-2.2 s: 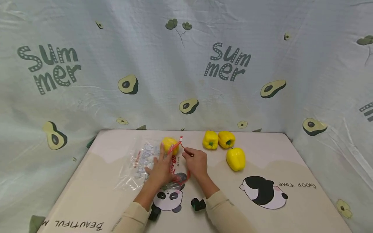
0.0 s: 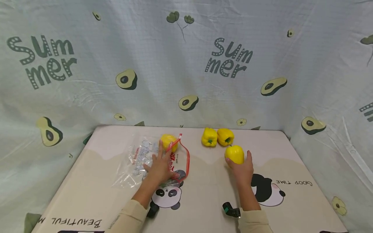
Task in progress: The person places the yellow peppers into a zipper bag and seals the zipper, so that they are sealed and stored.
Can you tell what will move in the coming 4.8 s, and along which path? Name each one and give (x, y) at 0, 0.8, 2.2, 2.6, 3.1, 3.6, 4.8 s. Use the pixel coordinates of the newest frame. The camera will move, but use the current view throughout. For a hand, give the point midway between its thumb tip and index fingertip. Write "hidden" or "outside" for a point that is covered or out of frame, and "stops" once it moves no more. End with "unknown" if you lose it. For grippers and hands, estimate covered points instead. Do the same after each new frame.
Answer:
yellow bell pepper: (234, 155) (232, 155) (222, 155) (217, 156) (210, 157) (204, 158) (189, 158)
right hand: (237, 154) (234, 156) (224, 157) (219, 158) (211, 158) (204, 158) (189, 158)

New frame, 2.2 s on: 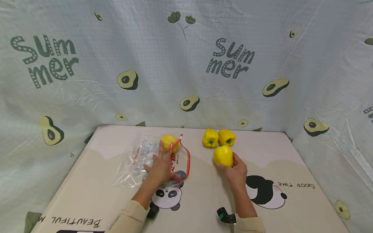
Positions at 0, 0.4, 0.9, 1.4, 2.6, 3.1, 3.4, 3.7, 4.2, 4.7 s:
yellow bell pepper: (223, 156) (218, 157) (210, 157) (204, 158) (189, 158) (184, 158) (183, 157) (183, 156) stops
right hand: (224, 158) (219, 159) (212, 159) (205, 159) (190, 159) (185, 159) (183, 159) (183, 158) stops

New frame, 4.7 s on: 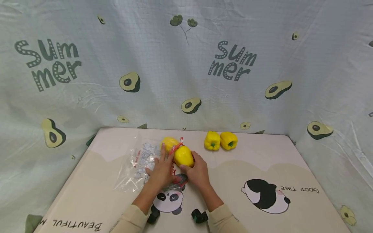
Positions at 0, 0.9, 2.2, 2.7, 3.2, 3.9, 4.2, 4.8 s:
yellow bell pepper: (184, 157) (181, 154) (178, 153) (175, 152) (173, 151) stops
right hand: (183, 158) (182, 156) (179, 156) (179, 155) (178, 152) (177, 151) (176, 152) (175, 154)

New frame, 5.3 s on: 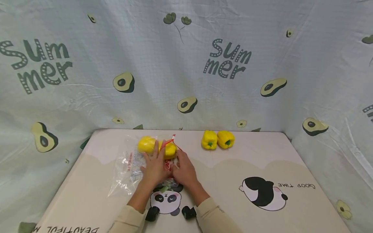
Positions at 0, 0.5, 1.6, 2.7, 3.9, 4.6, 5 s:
yellow bell pepper: (167, 150) (163, 146) (157, 146) stops
right hand: (171, 157) (169, 156) (167, 156) (175, 148) (207, 138) stops

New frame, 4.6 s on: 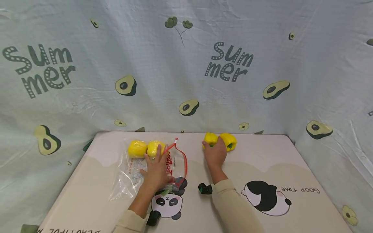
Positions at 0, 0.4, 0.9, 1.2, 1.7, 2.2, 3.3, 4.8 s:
yellow bell pepper: (210, 141) (208, 143) (206, 145) (203, 147) (200, 151) (192, 156) (177, 164) (172, 164)
right hand: (210, 139) (209, 142) (206, 144) (205, 146) (202, 149) (194, 153) (179, 161) (170, 161)

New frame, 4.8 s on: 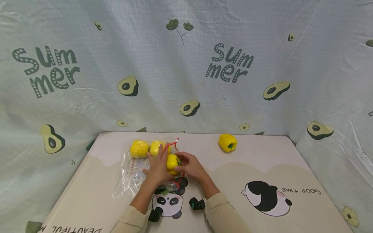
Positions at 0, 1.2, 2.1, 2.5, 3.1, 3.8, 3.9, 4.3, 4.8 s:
yellow bell pepper: (173, 164) (168, 165) (167, 166) stops

